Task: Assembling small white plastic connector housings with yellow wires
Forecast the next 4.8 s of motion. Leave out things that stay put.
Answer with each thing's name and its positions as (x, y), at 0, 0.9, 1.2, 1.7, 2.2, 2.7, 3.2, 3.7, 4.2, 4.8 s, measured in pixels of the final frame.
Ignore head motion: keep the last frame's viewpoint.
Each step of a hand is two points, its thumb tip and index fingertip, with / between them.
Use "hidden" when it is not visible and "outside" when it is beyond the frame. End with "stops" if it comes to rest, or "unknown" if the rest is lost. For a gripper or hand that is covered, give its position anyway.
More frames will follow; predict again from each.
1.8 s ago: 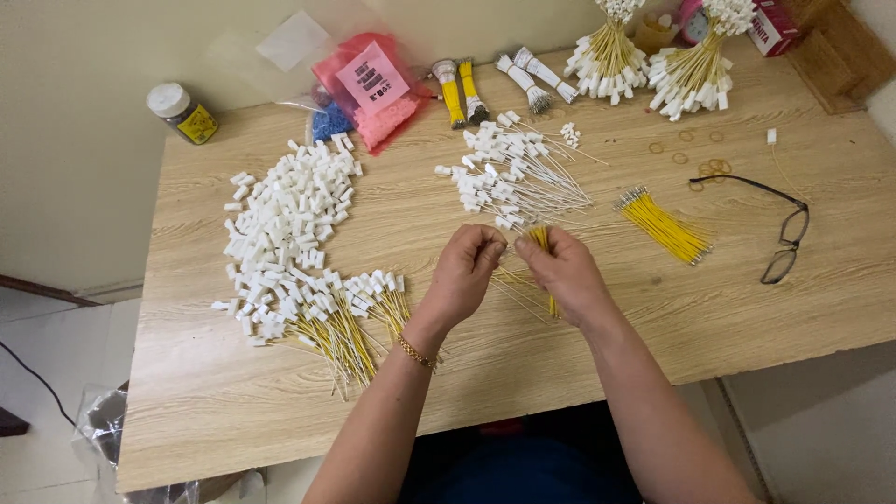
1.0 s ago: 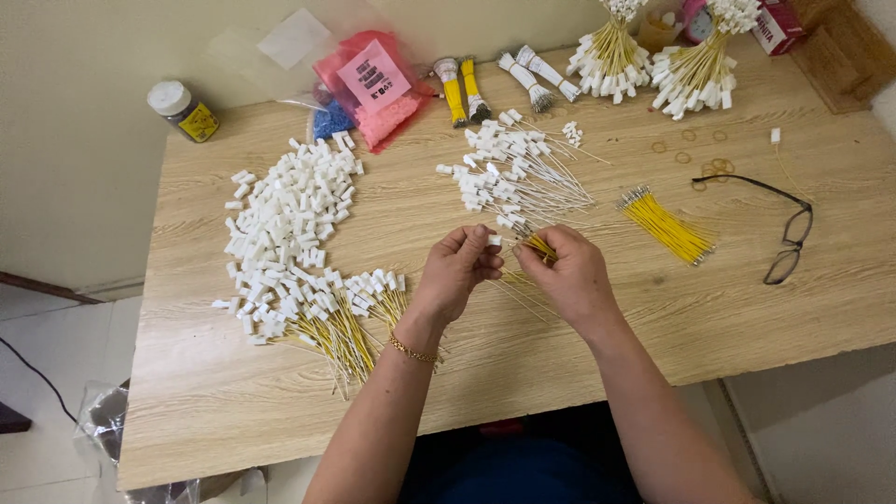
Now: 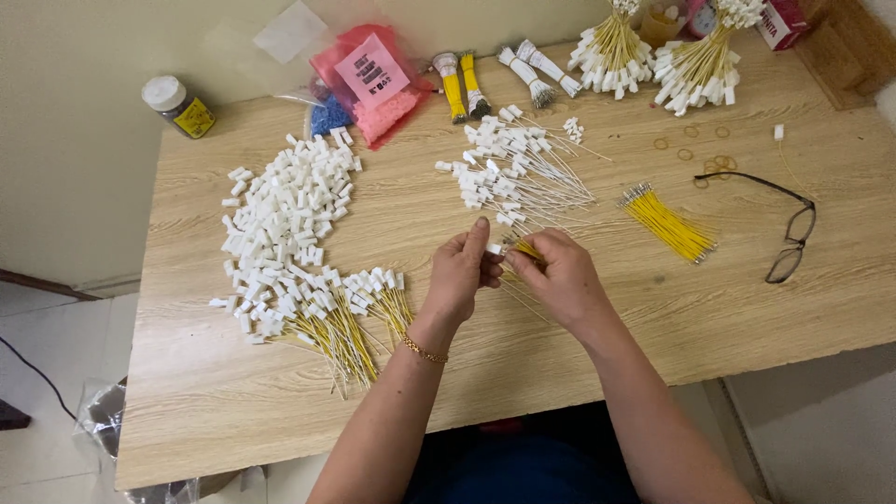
bunch of yellow wires: (528, 251) (526, 243) (577, 216) (559, 226) (544, 244) (552, 243) (545, 242) stops
white connector with wire: (496, 249) (493, 259) (508, 277) stops
white connector with wire: hidden hidden hidden (512, 225) (516, 236) (509, 246) stops
left hand: (484, 217)/(492, 246) (495, 223)/(485, 253) (496, 230)/(489, 226) (511, 230)/(513, 222) (516, 240)/(515, 233) (508, 240)/(509, 236) (495, 242)/(499, 236) (507, 249)/(510, 238) (506, 247)/(507, 237) (498, 244)/(504, 237)
right hand: (512, 258)/(517, 256) (520, 250)/(516, 259) (567, 217)/(556, 222) (554, 225)/(548, 238) (531, 248)/(531, 248) (533, 247)/(531, 249) (529, 245)/(531, 251) (531, 250)/(535, 249) stops

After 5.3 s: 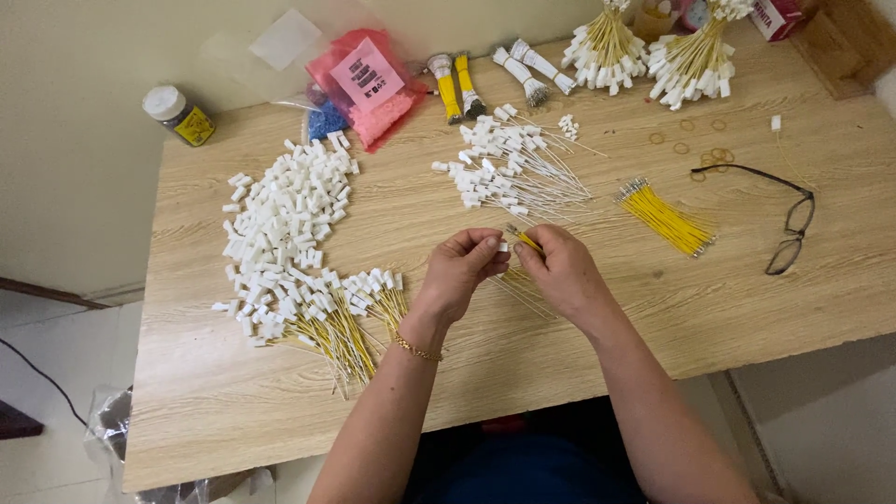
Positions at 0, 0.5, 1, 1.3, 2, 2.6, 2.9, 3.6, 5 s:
bunch of yellow wires: (529, 242) (522, 243) (595, 203) (578, 211) (582, 213) (572, 216) (554, 225) (535, 240) (531, 237)
white connector with wire: hidden hidden hidden hidden (520, 202) (515, 201) (510, 224) (505, 240) (505, 240)
left hand: (493, 241)/(497, 235) (497, 244)/(500, 240) (488, 249)/(484, 244) (515, 215)/(513, 210) (524, 206)/(526, 197) (516, 208)/(517, 192) (504, 220)/(504, 204) (497, 231)/(498, 219) (498, 234)/(498, 225)
right hand: (520, 247)/(523, 248) (513, 250)/(516, 252) (584, 203)/(573, 205) (566, 209)/(561, 219) (557, 217)/(561, 216) (549, 219)/(555, 224) (536, 227)/(544, 226) (520, 242)/(524, 243) (521, 245)/(524, 239)

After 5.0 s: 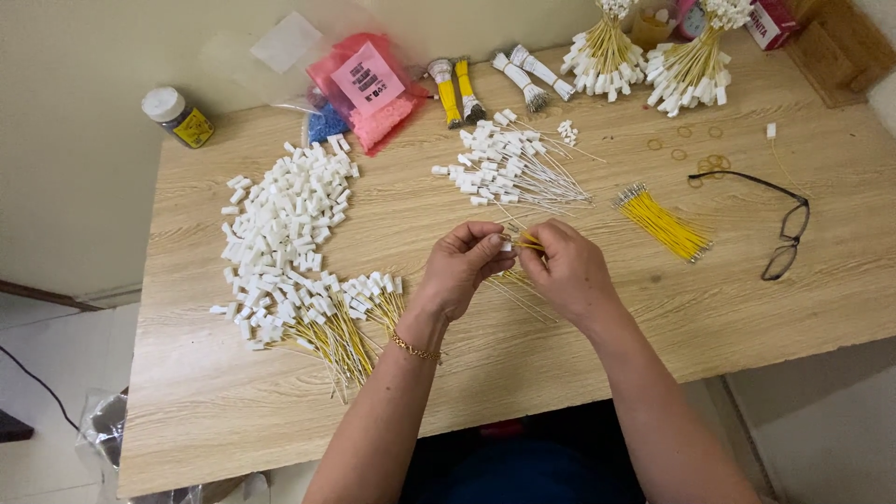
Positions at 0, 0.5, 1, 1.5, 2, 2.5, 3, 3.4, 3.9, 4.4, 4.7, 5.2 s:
bunch of yellow wires: (532, 242) (558, 220) (539, 229) (539, 230) (536, 235) (535, 239) (526, 236) (519, 243) (557, 210) (541, 217) (543, 215) (533, 228)
white connector with wire: (505, 245) (487, 251) (487, 251) (487, 251) hidden hidden hidden hidden hidden hidden hidden hidden
white connector with wire: hidden (476, 224) (476, 226) (483, 226) (490, 234) (489, 239) (492, 242) (497, 249) (487, 251) hidden hidden hidden
white connector with wire: hidden hidden hidden (500, 210) (500, 210) (500, 210) (500, 210) (500, 210) (500, 210) (509, 205) (515, 202) (505, 230)
left hand: (499, 238)/(499, 229) (483, 250)/(482, 241) (479, 232)/(472, 223) (484, 232)/(486, 221) (489, 234)/(489, 223) (481, 234)/(488, 226) (482, 236)/(490, 228) (490, 243)/(494, 236) (484, 229)/(481, 223) (504, 218)/(498, 208) (517, 205)/(519, 198) (509, 226)/(510, 227)
right hand: (522, 250)/(525, 243) (547, 225)/(539, 237) (521, 237)/(524, 235) (522, 239)/(521, 235) (518, 241)/(522, 239) (515, 242)/(522, 240) (514, 243)/(517, 246) (510, 246)/(514, 253) (546, 215)/(545, 226) (537, 222)/(535, 220) (538, 219)/(539, 220) (531, 228)/(528, 233)

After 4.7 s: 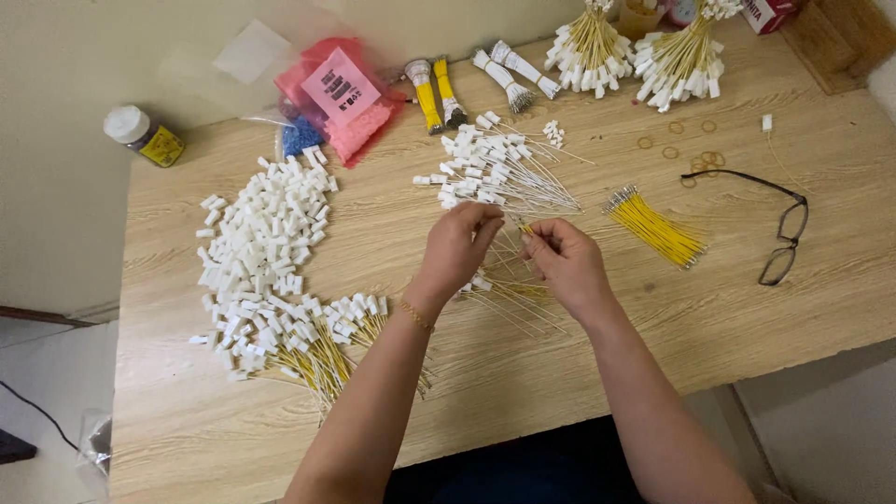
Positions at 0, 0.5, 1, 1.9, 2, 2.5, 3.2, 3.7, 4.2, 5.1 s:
bunch of yellow wires: (529, 232) (518, 250) (524, 258) (516, 258) (514, 259) (488, 263) (510, 235) (511, 252) (511, 255) (511, 265)
white connector with wire: (500, 218) (489, 250) (477, 251) (483, 255) (485, 256) (477, 265) (456, 253) hidden hidden hidden
white connector with wire: hidden hidden hidden hidden hidden hidden (460, 219) (486, 243) (482, 254) (479, 253)
left hand: (502, 221)/(503, 214) (493, 247)/(495, 247) (476, 249)/(475, 240) (473, 248)/(479, 246) (476, 250)/(479, 248) (471, 259)/(474, 258) (458, 226)/(458, 218) (480, 254)/(482, 244) (477, 254)/(480, 254) (462, 243)/(468, 245)
right hand: (524, 237)/(525, 238) (516, 250)/(513, 255) (503, 268)/(507, 265) (506, 266)/(508, 267) (504, 274)/(507, 269) (484, 274)/(490, 271) (513, 239)/(509, 247) (495, 259)/(493, 258) (492, 260)/(495, 261) (491, 268)/(497, 264)

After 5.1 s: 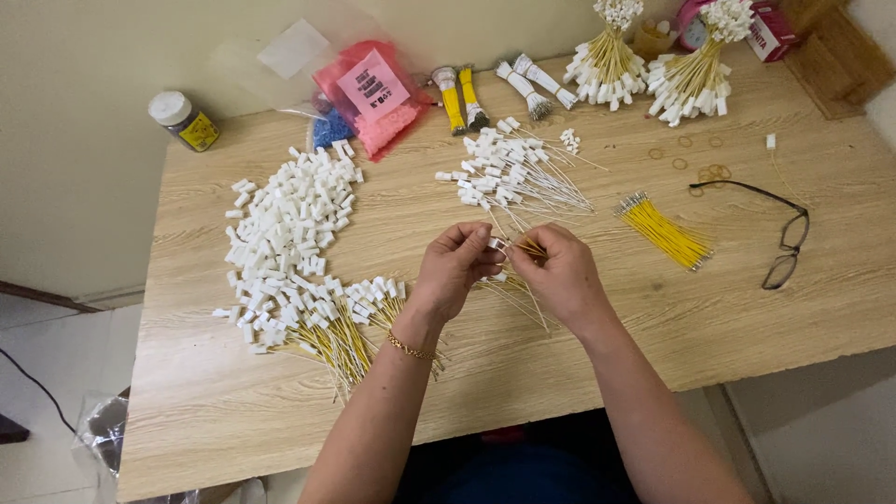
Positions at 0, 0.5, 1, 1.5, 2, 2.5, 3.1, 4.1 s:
bunch of yellow wires: (532, 249) (530, 252) (527, 252) (513, 247) (547, 217) (550, 224) (540, 232) (529, 244)
white connector with wire: (497, 244) (497, 247) (499, 250) (494, 251) (472, 253) hidden hidden hidden
white connector with wire: hidden hidden hidden hidden (475, 205) (476, 205) (479, 229) (483, 245)
left hand: (484, 228)/(489, 232) (487, 231)/(490, 234) (491, 235)/(493, 235) (493, 234)/(491, 238) (471, 210)/(470, 201) (478, 212)/(477, 200) (486, 237)/(485, 216) (484, 247)/(473, 218)
right hand: (512, 251)/(518, 248) (509, 254)/(513, 251) (513, 257)/(512, 255) (503, 251)/(506, 253) (549, 217)/(539, 230) (533, 222)/(530, 221) (515, 232)/(513, 228) (515, 245)/(514, 247)

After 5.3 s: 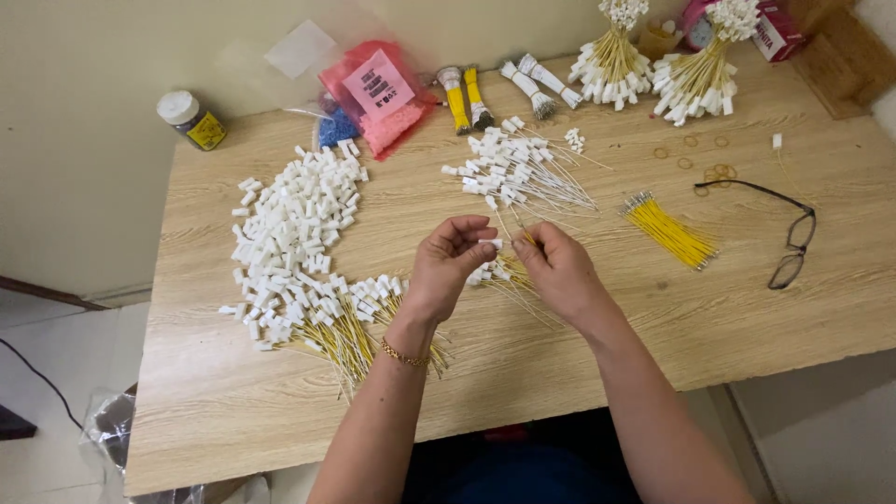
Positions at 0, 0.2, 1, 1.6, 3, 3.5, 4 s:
bunch of yellow wires: (529, 239) (526, 243) (558, 215) (545, 221) (532, 250) (524, 248) (511, 241)
white connector with wire: (490, 202) (490, 202) (490, 202) (492, 192) (498, 241) stops
left hand: (495, 247)/(485, 219) (496, 251)/(488, 225) (489, 210)/(478, 202) (499, 205)/(491, 193) (485, 235)/(488, 227) stops
right hand: (519, 245)/(517, 250) (513, 245)/(517, 251) (550, 219)/(549, 229) (542, 222)/(535, 222) (509, 247)/(515, 242) stops

